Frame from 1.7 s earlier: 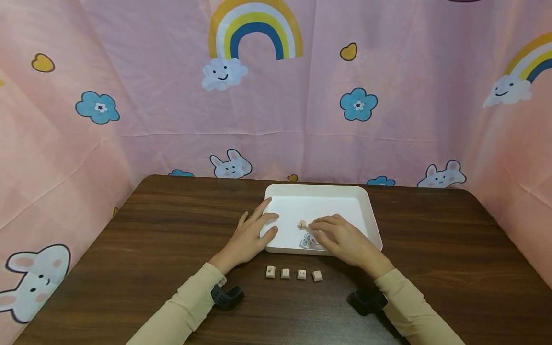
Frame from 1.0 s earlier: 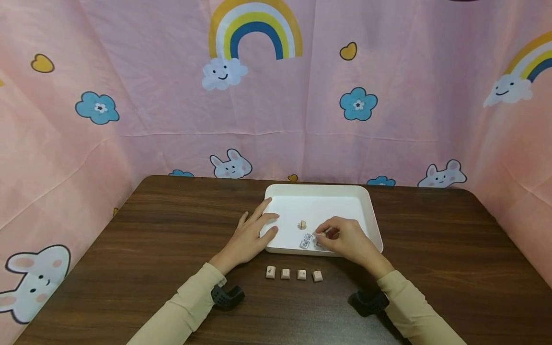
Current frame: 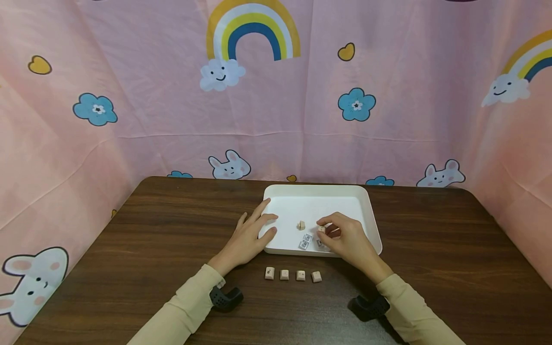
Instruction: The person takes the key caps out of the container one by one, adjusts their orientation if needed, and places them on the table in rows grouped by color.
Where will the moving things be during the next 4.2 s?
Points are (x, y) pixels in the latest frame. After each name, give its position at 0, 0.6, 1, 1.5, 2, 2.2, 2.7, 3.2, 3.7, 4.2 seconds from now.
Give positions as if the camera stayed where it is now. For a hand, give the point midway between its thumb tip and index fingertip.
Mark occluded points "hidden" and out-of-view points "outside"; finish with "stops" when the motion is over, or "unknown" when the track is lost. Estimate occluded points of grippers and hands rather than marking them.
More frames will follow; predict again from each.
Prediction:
beige keycap: (321, 229) (321, 228) (320, 229) (321, 226) (326, 228) (329, 238) (337, 261) (334, 276) stops
right hand: (309, 230) (308, 229) (308, 230) (310, 227) (315, 229) (318, 238) (325, 263) (324, 278) stops

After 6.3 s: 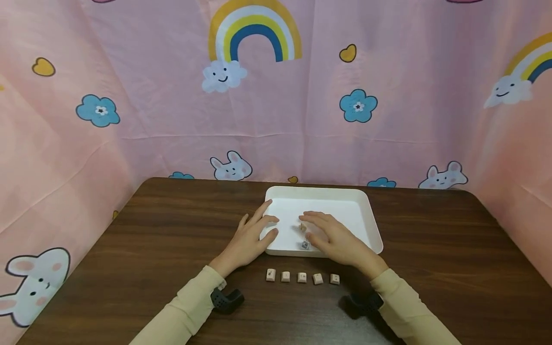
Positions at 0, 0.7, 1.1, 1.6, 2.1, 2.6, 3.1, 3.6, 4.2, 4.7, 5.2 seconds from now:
beige keycap: (303, 227) (309, 231) (336, 209) (341, 212) (340, 217) (339, 217) (345, 214) (346, 214) (341, 217) stops
right hand: (295, 227) (299, 231) (325, 209) (331, 212) (328, 218) (327, 217) (332, 214) (333, 215) (331, 219) (327, 218) (326, 220)

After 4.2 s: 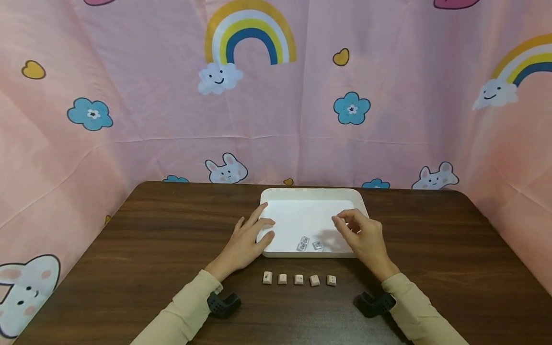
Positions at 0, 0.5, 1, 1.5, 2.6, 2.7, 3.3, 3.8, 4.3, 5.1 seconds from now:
beige keycap: (337, 218) (335, 218) (335, 218) (346, 241) (350, 279) stops
right hand: (327, 220) (323, 219) (322, 221) (333, 242) (337, 283) (337, 283) (340, 280) (343, 247) (312, 251) (324, 249)

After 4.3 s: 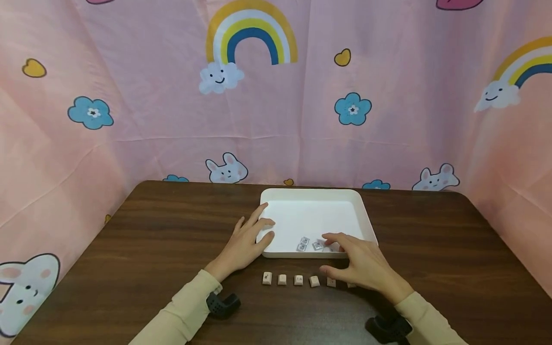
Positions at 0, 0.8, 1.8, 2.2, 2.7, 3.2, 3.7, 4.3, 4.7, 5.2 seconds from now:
white keycap: (327, 249) (329, 248) (339, 243) (339, 243) (335, 245) (301, 276) (270, 301) (265, 300) stops
right hand: (312, 252) (324, 250) (328, 246) (328, 245) (323, 247) (289, 278) (261, 303) (255, 303) stops

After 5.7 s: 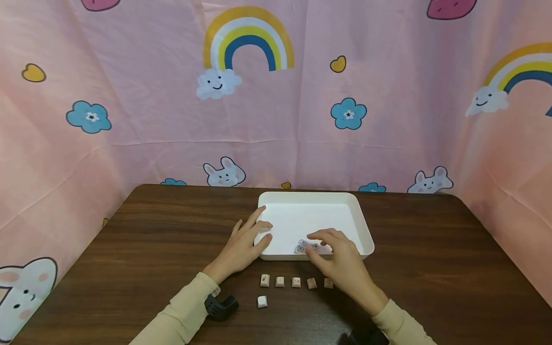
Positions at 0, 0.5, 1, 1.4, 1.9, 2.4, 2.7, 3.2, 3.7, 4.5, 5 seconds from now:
white keycap: (315, 247) (315, 247) (316, 251) (318, 248) (320, 249) (323, 248) (314, 251) (293, 283) (279, 302) stops
right hand: (296, 245) (302, 247) (306, 253) (308, 253) (309, 252) (311, 249) (305, 254) (282, 284) (270, 306) (270, 307) (277, 289)

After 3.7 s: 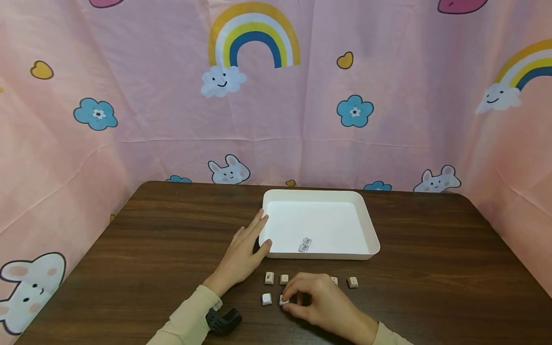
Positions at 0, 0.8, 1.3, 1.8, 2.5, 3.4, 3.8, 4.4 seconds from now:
white keycap: (304, 248) (304, 248) (304, 248) (304, 248) (307, 250) (314, 249) (318, 245) (320, 246)
right hand: (274, 304) (275, 304) (281, 287) (292, 255) (296, 259) (303, 251) (309, 249) (308, 247)

